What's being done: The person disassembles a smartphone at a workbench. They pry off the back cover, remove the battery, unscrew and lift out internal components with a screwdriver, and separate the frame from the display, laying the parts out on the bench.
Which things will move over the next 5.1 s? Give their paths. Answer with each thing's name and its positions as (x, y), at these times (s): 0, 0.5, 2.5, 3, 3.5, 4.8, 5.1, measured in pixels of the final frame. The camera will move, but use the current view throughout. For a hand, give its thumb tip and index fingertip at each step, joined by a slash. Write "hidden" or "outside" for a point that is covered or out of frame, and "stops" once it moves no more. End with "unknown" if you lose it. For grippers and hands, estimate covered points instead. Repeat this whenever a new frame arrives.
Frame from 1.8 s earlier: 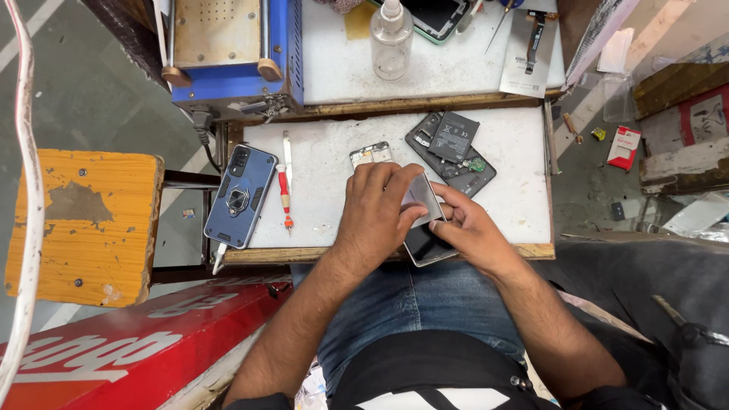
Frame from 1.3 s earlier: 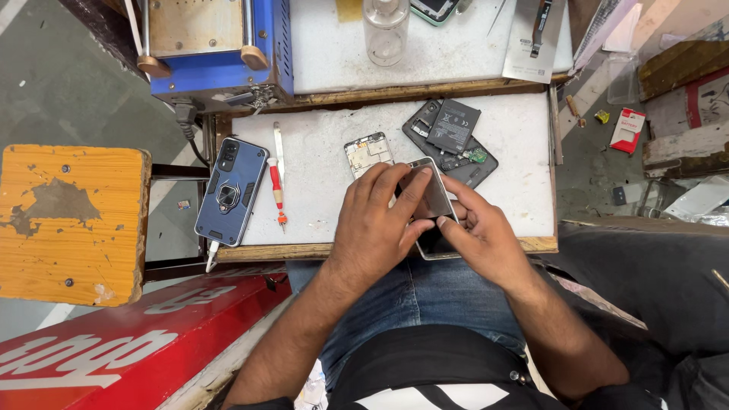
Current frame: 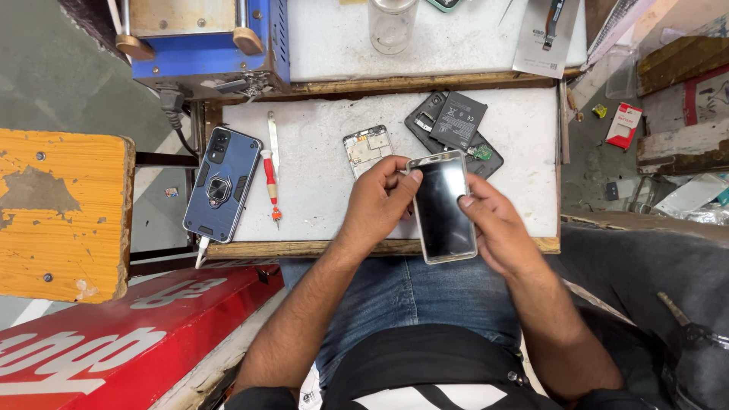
white phone display assembly: (443, 207) (570, 184) (549, 178) (500, 199) (465, 188) (389, 177) (389, 177)
metal phone midframe: (369, 151) (369, 151) (369, 151) (356, 160) (324, 171) (328, 168) (331, 167)
left hand: (416, 172)/(420, 169) (442, 200)/(450, 155) outside (382, 204)/(369, 159) (334, 211)/(318, 184) (338, 223)/(324, 202) (337, 227)/(321, 199)
right hand: (468, 197)/(452, 176) (578, 164)/(547, 149) (617, 161)/(528, 128) (554, 181)/(472, 152) (516, 165)/(442, 151) (442, 208)/(429, 188) (434, 212)/(424, 197)

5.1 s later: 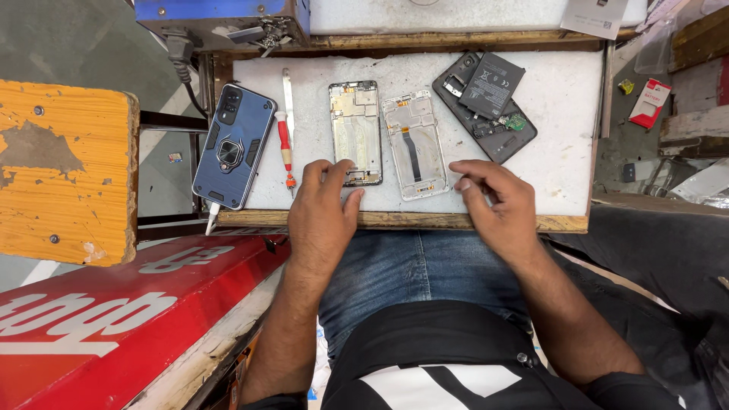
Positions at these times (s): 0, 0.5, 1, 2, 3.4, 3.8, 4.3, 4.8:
metal phone midframe: (355, 133) (355, 133) (355, 133) (358, 127) (376, 146) (462, 170) (466, 164) (469, 174)
left hand: (362, 194)/(347, 164) (353, 170)/(334, 143) (338, 162)/(326, 137) (383, 173)/(346, 124) (371, 189)/(345, 144) (415, 195)/(400, 155) (298, 161)/(287, 145) (308, 129)/(294, 116)
right hand: (466, 182)/(457, 165) (456, 174)/(451, 158) (460, 169)/(453, 154) (463, 176)/(455, 162) (464, 187)/(461, 158) (474, 165)/(477, 128) (478, 157)/(481, 127) (479, 167)/(479, 138)

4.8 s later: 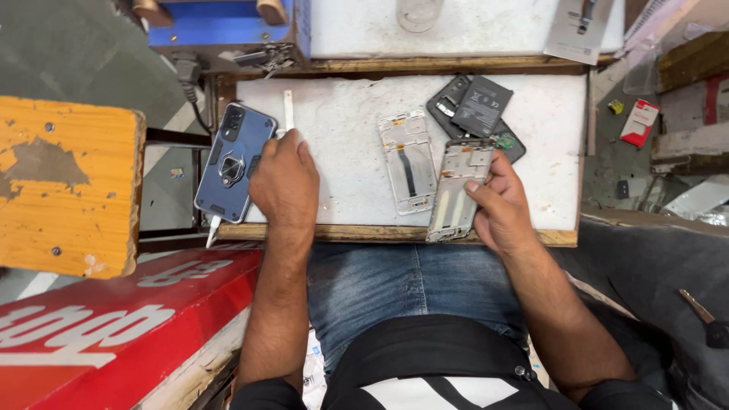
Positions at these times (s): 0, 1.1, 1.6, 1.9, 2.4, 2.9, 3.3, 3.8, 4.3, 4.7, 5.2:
white phone display assembly: (409, 162) (409, 162) (409, 162) (409, 162) (409, 162) (409, 162) (403, 135) (421, 146) (386, 157) (347, 161) (355, 164)
metal phone midframe: (460, 190) (459, 187) (509, 184) (507, 189) (499, 186) (492, 187) (493, 188) (501, 197) (502, 189) (496, 183) (492, 183)
left hand: (305, 147)/(292, 134) (432, 198)/(428, 164) (505, 263)/(514, 205) (479, 404)/(478, 389) (474, 387)/(490, 377) (423, 171)/(390, 123) (442, 175)/(413, 107) (445, 179)/(405, 110) (370, 148)/(357, 115) (326, 136)/(378, 118) (340, 141)/(392, 124)
right hand: (469, 183)/(468, 156) (470, 179)/(472, 144) (554, 159)/(474, 140) (546, 166)/(472, 144) (537, 162)/(473, 149) (530, 176)/(477, 143) (532, 175)/(475, 148) (538, 183)/(482, 155) (540, 176)/(484, 152) (534, 167)/(475, 148) (533, 163)/(471, 141)

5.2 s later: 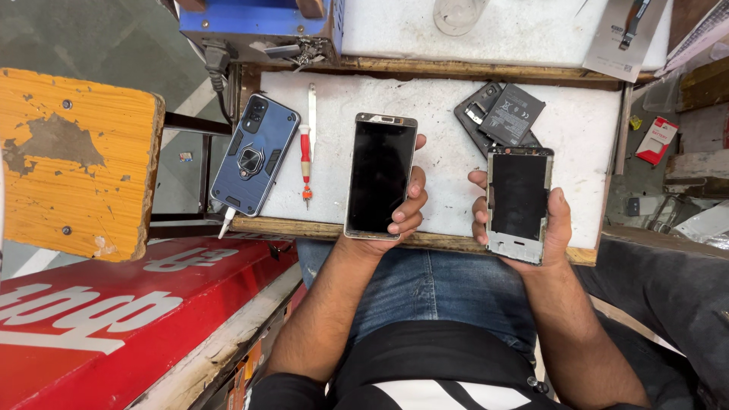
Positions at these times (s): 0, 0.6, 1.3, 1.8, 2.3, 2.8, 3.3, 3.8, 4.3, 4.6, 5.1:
white phone display assembly: (380, 177) (381, 173) (376, 153) stops
metal phone midframe: (518, 205) (517, 208) (480, 201) (473, 202) (464, 212) (473, 196) (472, 205) (479, 208) (463, 231) stops
white toothbrush: hidden hidden hidden hidden hidden hidden hidden (395, 175) (416, 193) (352, 212) (348, 212)
left hand: (367, 153)/(422, 139) (378, 153)/(393, 131) (385, 193)/(377, 168) (444, 197)/(444, 164) (444, 165)/(441, 158) (380, 111)/(370, 117) outside (371, 162)/(358, 138) (429, 209)/(428, 186) (446, 197)/(450, 186) (441, 192)/(445, 182)
right hand: (565, 190)/(499, 161) (559, 186)/(495, 166) (518, 177)/(463, 154) (509, 181)/(471, 144) (486, 182)/(442, 172) (503, 158)/(461, 134) (497, 168)/(446, 173) (506, 168)/(458, 152) (480, 192)/(436, 181) (480, 188)/(437, 192) (477, 184)/(433, 194)

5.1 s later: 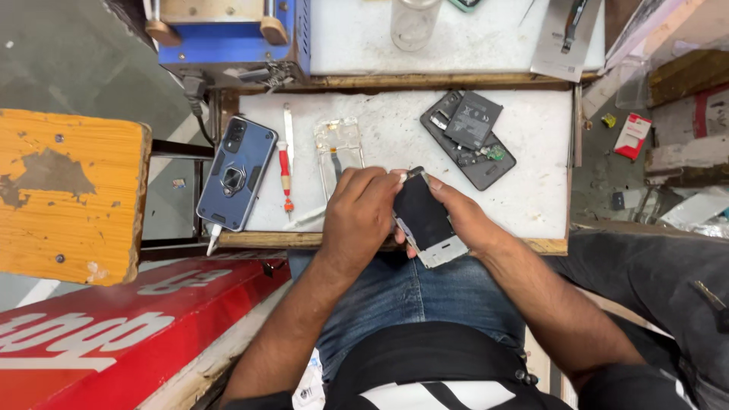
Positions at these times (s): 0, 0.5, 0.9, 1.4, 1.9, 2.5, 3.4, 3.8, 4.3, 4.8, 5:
metal phone midframe: (427, 218) (428, 221) (429, 221) (434, 213) (435, 209) (433, 194) (425, 200) (427, 203) (440, 182) (411, 173) (412, 178)
white toothbrush: (321, 212) (324, 214) (318, 218) (288, 224) (301, 150) (317, 52) stops
left hand: (398, 184)/(400, 173) (398, 187)/(396, 176) (392, 187)/(394, 175) (370, 168)/(377, 155) (401, 29)/(403, 8) (385, 215)/(387, 193) (400, 173)/(410, 161) (402, 177)/(412, 161) (353, 170)/(356, 163) (285, 184)/(275, 176) (288, 186)/(272, 173)
right hand: (434, 175)/(397, 188) (431, 177)/(395, 186) (434, 180)/(396, 189) (448, 175)/(410, 166) (455, 172)/(416, 158) (428, 183)/(441, 126) (419, 188)/(421, 143) (422, 191)/(422, 141) (443, 168)/(436, 151) (414, 177)/(402, 137) (413, 182)/(410, 144)

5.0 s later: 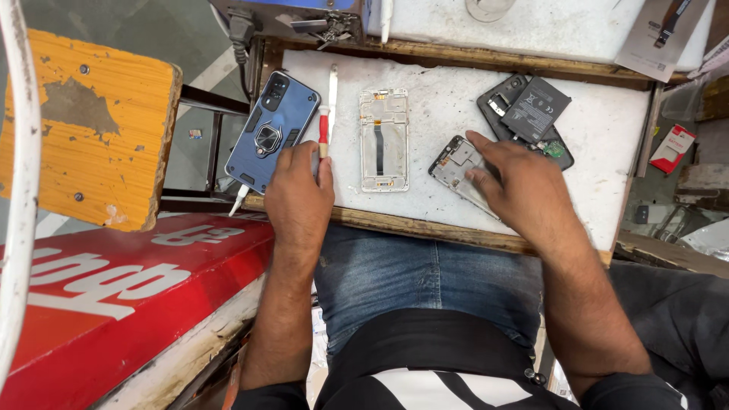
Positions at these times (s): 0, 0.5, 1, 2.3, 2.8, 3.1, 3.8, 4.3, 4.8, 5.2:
metal phone midframe: (464, 173) (452, 178) (443, 206) (492, 153) (500, 153) (510, 157) (522, 179) (519, 180) (495, 154) (487, 132)
left hand: (327, 162)/(312, 146) (325, 163)/(312, 141) (422, 199)/(421, 168) (348, 119)/(343, 125) (423, 192)/(423, 170) (435, 186)/(436, 174) (442, 190)/(444, 177) (440, 187)/(441, 174) (428, 180)/(431, 173) (437, 192)/(437, 182)
right hand: (464, 177)/(468, 135) (451, 191)/(465, 148) (457, 207)/(451, 172) (484, 179)/(469, 164) (489, 175)/(473, 161) (488, 181)/(474, 171) (479, 193)/(478, 165) (475, 190)/(474, 171) (465, 197)/(470, 166) (475, 187)/(485, 160)

